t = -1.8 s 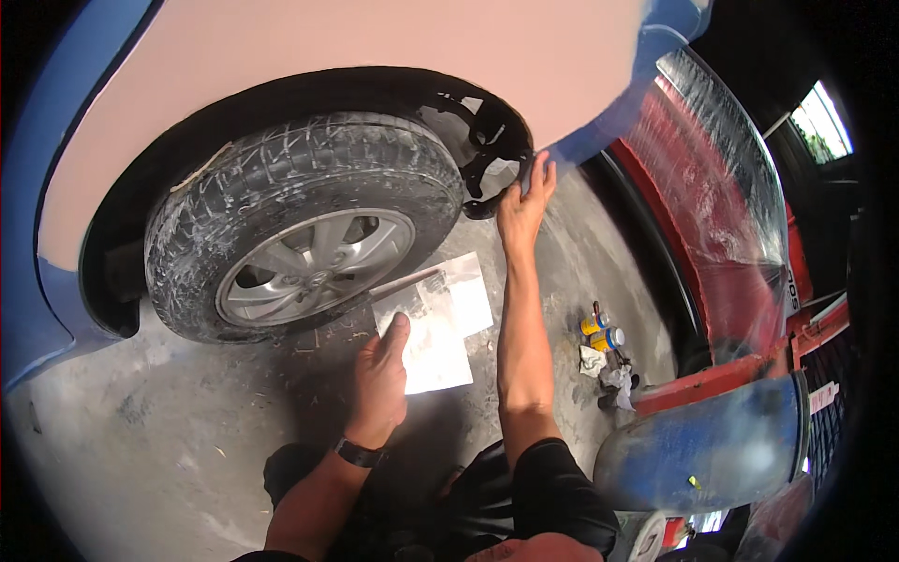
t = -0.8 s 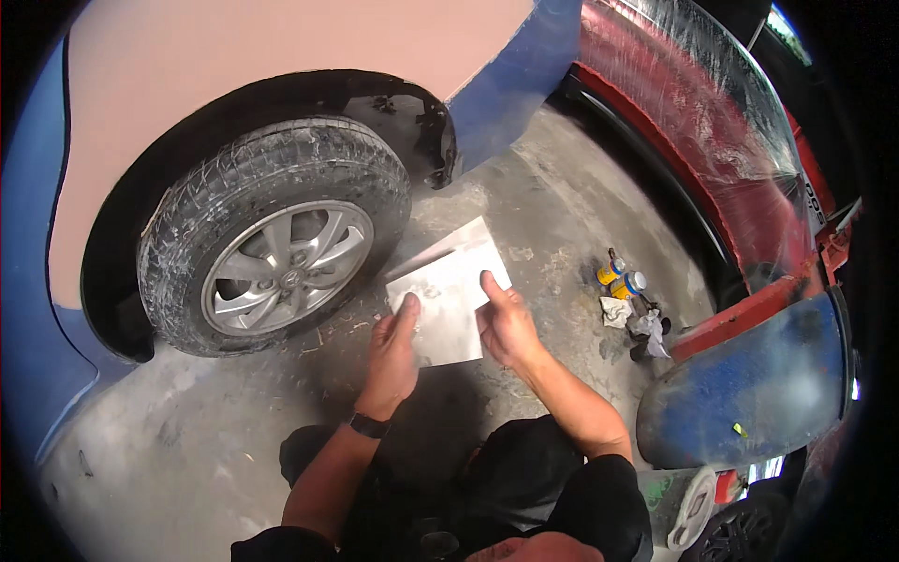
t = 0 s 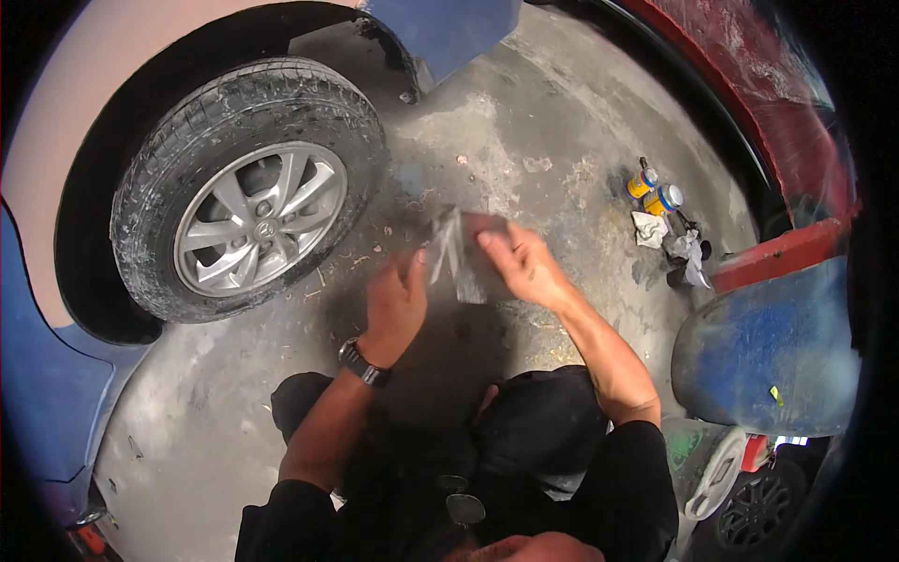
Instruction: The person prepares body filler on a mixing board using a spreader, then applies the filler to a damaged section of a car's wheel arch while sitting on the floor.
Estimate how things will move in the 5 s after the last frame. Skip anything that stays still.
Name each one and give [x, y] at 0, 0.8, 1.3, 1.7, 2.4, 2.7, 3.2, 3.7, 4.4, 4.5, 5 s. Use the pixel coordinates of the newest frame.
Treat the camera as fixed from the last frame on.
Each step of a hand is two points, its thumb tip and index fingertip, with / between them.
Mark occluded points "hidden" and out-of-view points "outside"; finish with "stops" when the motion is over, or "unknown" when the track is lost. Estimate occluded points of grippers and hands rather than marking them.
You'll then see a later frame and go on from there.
flat steel filler spreader: [437, 253] [390, 226] [474, 256] [439, 260] [385, 203] [496, 280] [435, 258] [447, 267] [410, 240] [411, 231] [408, 242]
flat steel filler spreader: [475, 253] [456, 320] [505, 241] [472, 289] [460, 257] [502, 223] [508, 303] [504, 220] [493, 226] [489, 241] [447, 243]
left hand: [421, 257]/[419, 250] [382, 226]/[374, 227] [464, 275]/[466, 262] [427, 252]/[422, 252] [394, 224]/[391, 217] [476, 290]/[483, 259] [431, 261]/[423, 266] [433, 264]/[448, 282] [397, 227]/[404, 234] [399, 232]/[416, 241] [391, 241]/[408, 247]
right hand: [485, 238]/[481, 234] [440, 311]/[446, 312] [522, 214]/[508, 214] [479, 276]/[477, 276] [492, 232]/[487, 232] [542, 210]/[527, 212] [514, 252]/[517, 269] [510, 238]/[512, 235] [508, 236]/[498, 217] [492, 241]/[482, 220] [481, 276]/[458, 242]

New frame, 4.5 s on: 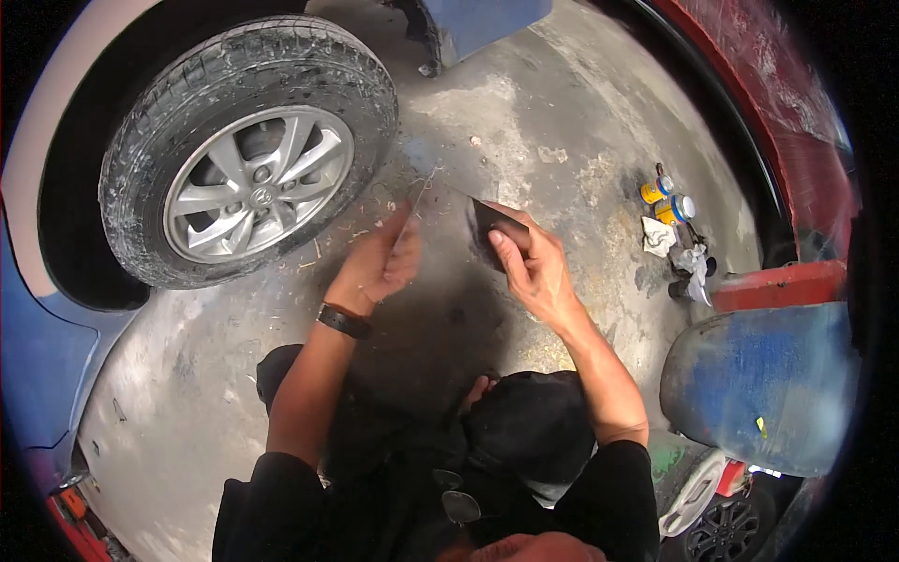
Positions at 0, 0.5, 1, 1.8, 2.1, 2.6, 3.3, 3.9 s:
flat steel filler spreader: [413, 211] [409, 222] [387, 205] [444, 251] [367, 190] [413, 223] [434, 228] [418, 220]
flat steel filler spreader: [496, 232] [451, 229] [426, 231] [462, 216] [403, 234] [461, 221] [532, 208] [526, 204]
left hand: [400, 211]/[417, 222] [391, 219]/[408, 227] [356, 195]/[385, 182] [431, 240]/[438, 239] [363, 200]/[374, 212] [396, 210]/[394, 224] [421, 249]/[430, 217] [421, 242]/[417, 229]
right hand: [500, 232]/[491, 208] [484, 268]/[463, 229] [472, 274]/[440, 233] [476, 208]/[471, 161] [444, 273]/[414, 236] [490, 225]/[475, 177] [530, 204]/[529, 213] [547, 186]/[533, 191]

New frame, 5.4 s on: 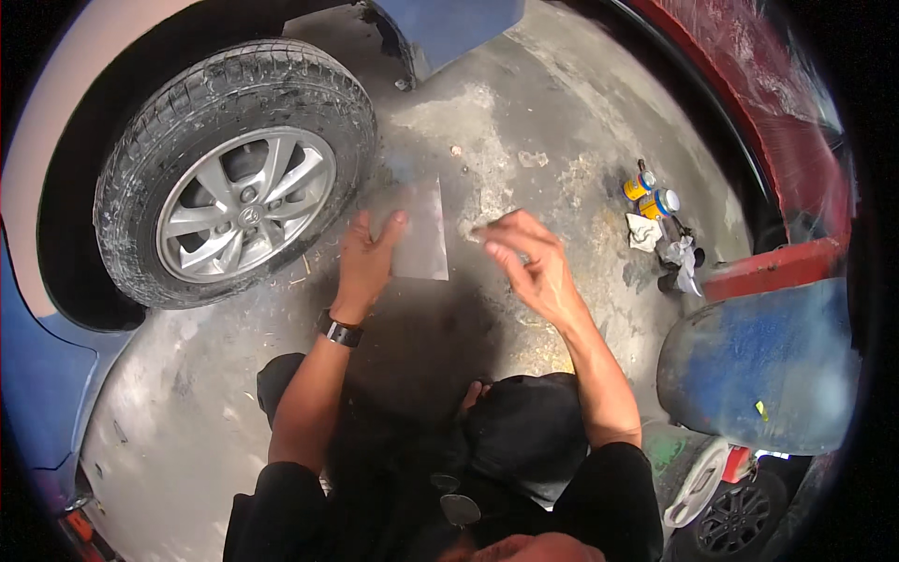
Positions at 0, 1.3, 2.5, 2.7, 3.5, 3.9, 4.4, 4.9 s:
flat steel filler spreader: [412, 232] [420, 297] hidden outside [105, 513] hidden hidden hidden
flat steel filler spreader: [486, 230] [495, 219] [630, 560] outside outside hidden hidden hidden
left hand: [403, 219]/[405, 219] [409, 270]/[453, 276] unknown
right hand: [500, 235]/[500, 234] [491, 236]/[487, 221] [770, 466]/[759, 439] outside outside unknown

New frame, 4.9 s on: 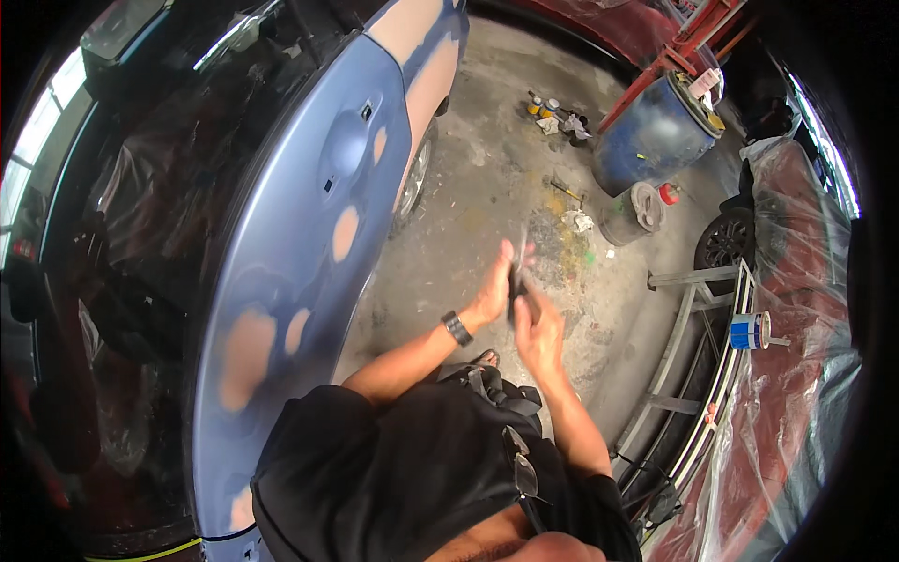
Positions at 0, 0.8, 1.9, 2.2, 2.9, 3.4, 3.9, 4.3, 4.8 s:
flat steel filler spreader: [521, 253] [479, 291] [400, 342] [410, 310] [428, 249] [460, 201] [483, 154] [514, 169] [520, 142]
flat steel filler spreader: [517, 292] [557, 283] [557, 356] [543, 437] [582, 227] [621, 258] [611, 132] [554, 65] [513, 46]
left hand: [506, 246]/[529, 246] [491, 284]/[491, 282] [404, 340]/[411, 345] [389, 375]/[392, 375] [428, 251]/[419, 256] [457, 199]/[450, 208] [484, 146]/[482, 158] [514, 164]/[514, 177] [476, 103]/[472, 112]
right hand: [529, 293]/[533, 274] [570, 276]/[557, 277] [559, 354]/[561, 361] [545, 430]/[545, 440] [585, 222]/[586, 231] [616, 251]/[619, 261] [615, 129]/[619, 134] [555, 62]/[555, 65] [521, 47]/[515, 47]

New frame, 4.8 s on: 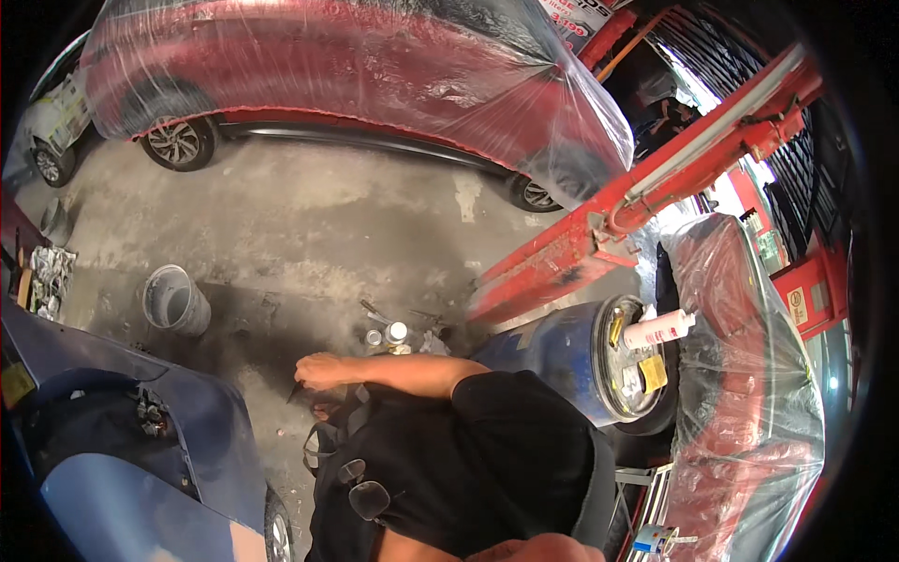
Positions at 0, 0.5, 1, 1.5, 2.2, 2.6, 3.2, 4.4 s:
flat steel filler spreader: [364, 497] [358, 464] [353, 426] [339, 418] [279, 422] [301, 390] [355, 301] [409, 246]
flat steel filler spreader: [296, 389] [253, 381] [260, 366] [243, 388] [229, 381] [241, 356] [289, 373] [373, 241]
left hand: [289, 445]/[290, 449] [298, 459]/[301, 463] [358, 430]/[365, 427] [345, 424]/[341, 419] [274, 409]/[279, 408] [303, 376]/[308, 370] [354, 294]/[359, 302] [406, 237]/[406, 243]
right hand: [310, 387]/[301, 383] [263, 369]/[261, 364] [251, 358]/[249, 360] [235, 392]/[229, 381] [220, 396]/[220, 391] [235, 376]/[224, 363] [268, 385]/[276, 389] [385, 246]/[387, 257]

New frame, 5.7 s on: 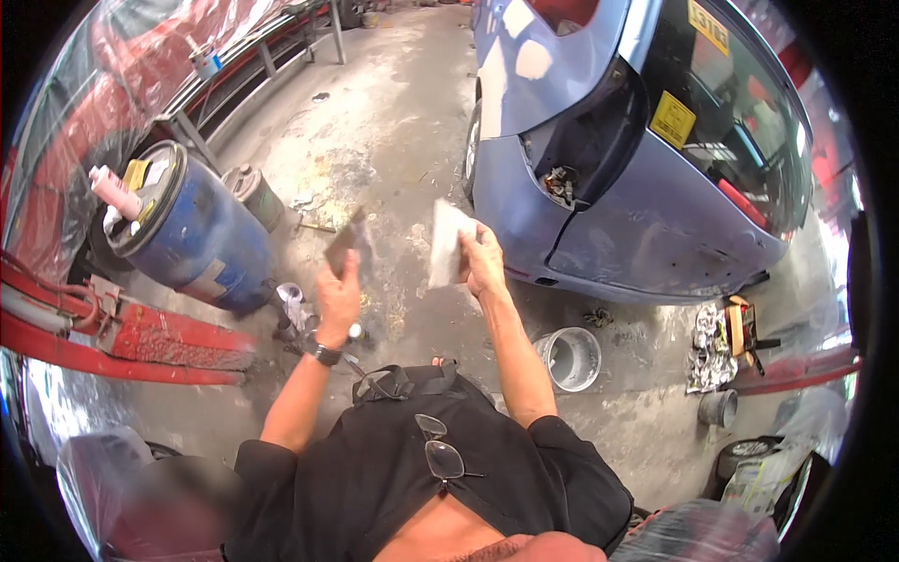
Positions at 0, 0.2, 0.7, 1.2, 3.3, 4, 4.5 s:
flat steel filler spreader: [346, 243] [356, 230] [380, 201] [374, 199] [297, 24] [266, 32] [244, 43]
flat steel filler spreader: [451, 243] [469, 246] [451, 295] [418, 157] [309, 14] [264, 18] [238, 51]
left hand: [356, 254]/[354, 267] [431, 282]/[429, 268] [381, 195]/[381, 209] [362, 195]/[370, 197] [298, 24]/[297, 23] [266, 30]/[264, 35] [243, 45]/[248, 41]
right hand: [461, 229]/[459, 228] [469, 231]/[453, 238] [447, 271]/[441, 267] [417, 171]/[412, 167] [305, 12]/[306, 16] [262, 14]/[260, 20] [240, 49]/[239, 52]

